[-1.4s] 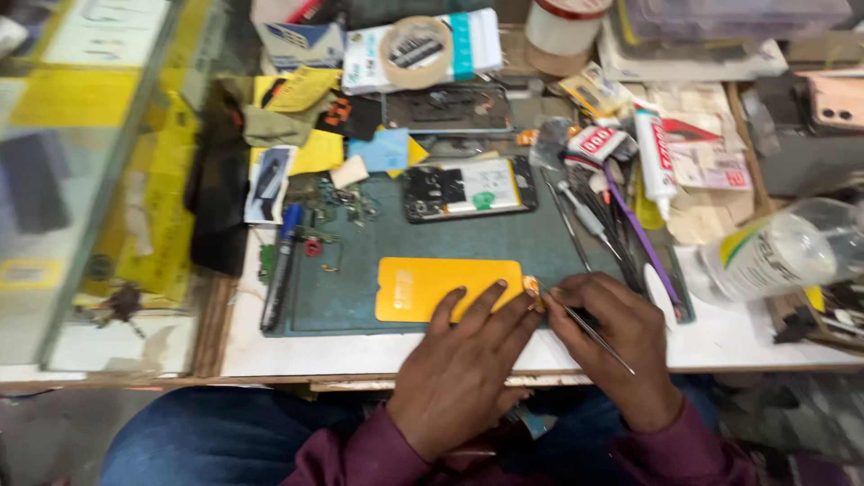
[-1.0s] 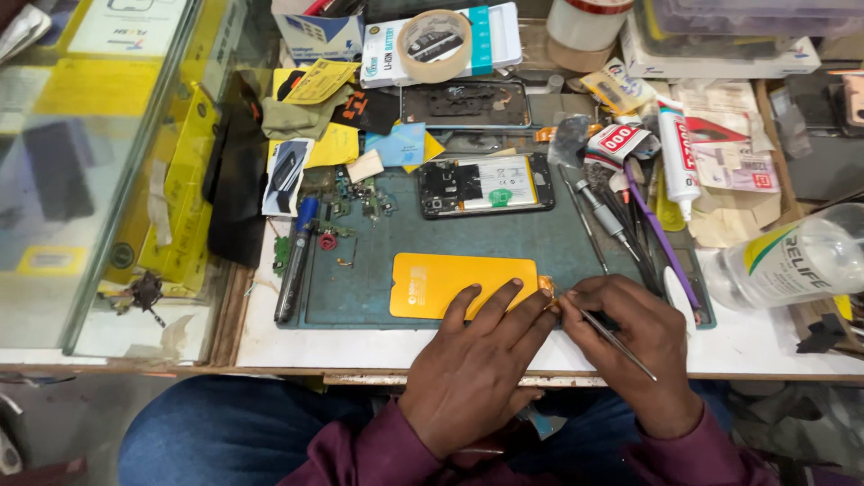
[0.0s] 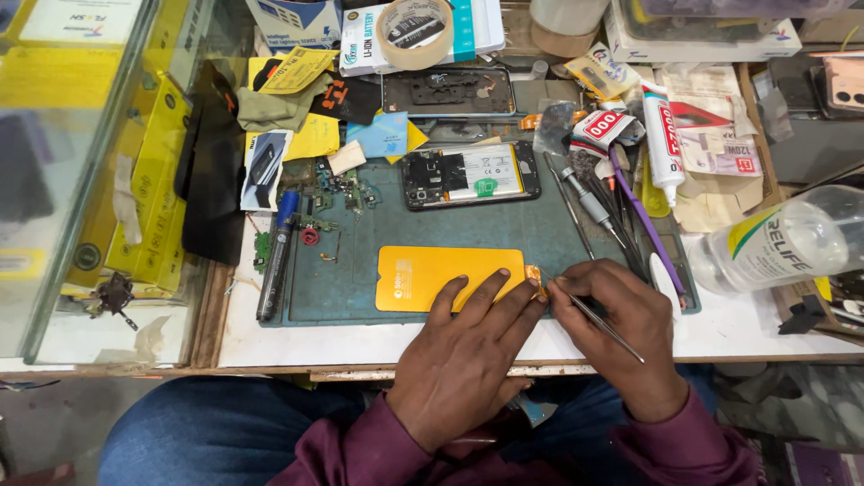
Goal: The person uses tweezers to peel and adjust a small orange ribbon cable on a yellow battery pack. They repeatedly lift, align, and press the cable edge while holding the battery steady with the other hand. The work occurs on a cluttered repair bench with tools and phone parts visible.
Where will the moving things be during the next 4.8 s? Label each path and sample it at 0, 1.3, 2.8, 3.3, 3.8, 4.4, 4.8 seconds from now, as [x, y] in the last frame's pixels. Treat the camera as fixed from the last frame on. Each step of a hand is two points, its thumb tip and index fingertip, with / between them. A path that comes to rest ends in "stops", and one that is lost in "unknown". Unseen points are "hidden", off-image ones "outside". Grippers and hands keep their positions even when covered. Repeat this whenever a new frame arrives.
metal tweezers: [599, 323] [604, 327] [601, 324] [603, 324] [597, 322] [605, 306] [599, 300]

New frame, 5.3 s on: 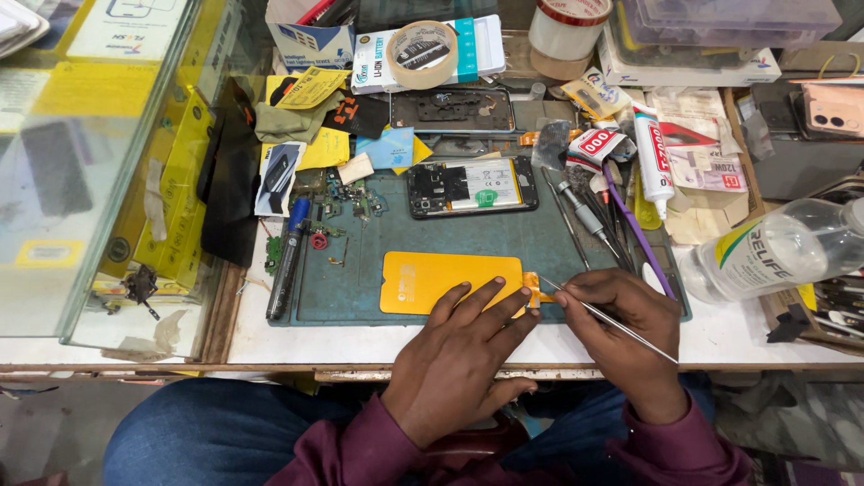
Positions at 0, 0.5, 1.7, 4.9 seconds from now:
metal tweezers: [610, 321] [599, 361] [623, 300] [579, 242]
left hand: [534, 391]/[534, 312] [518, 351]/[513, 331] [538, 391]/[527, 308] [514, 351]/[537, 287]
right hand: [564, 299]/[571, 292] [548, 359]/[561, 352] [586, 292]/[591, 272] [564, 224]/[564, 231]

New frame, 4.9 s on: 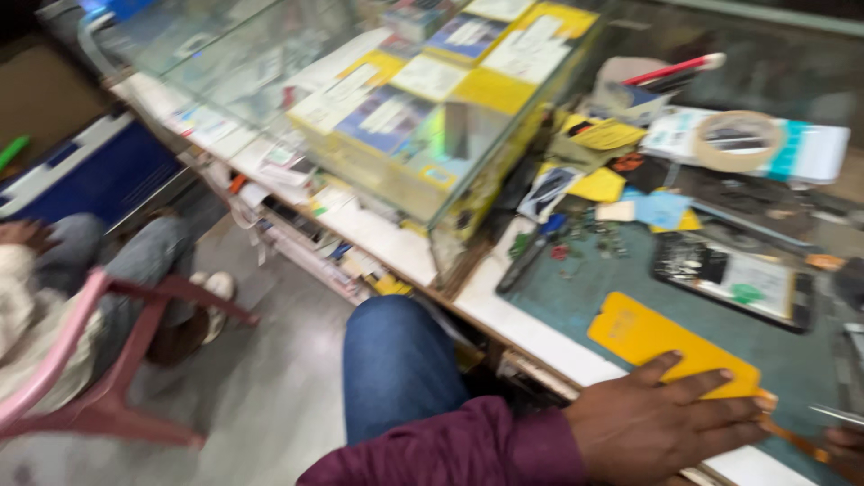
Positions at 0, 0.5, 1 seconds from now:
metal tweezers: [840, 416] outside outside
left hand: [694, 475]/[763, 428] outside/[772, 447] outside/[768, 442]
right hand: [826, 385]/[821, 393] outside [850, 434]/[836, 433]

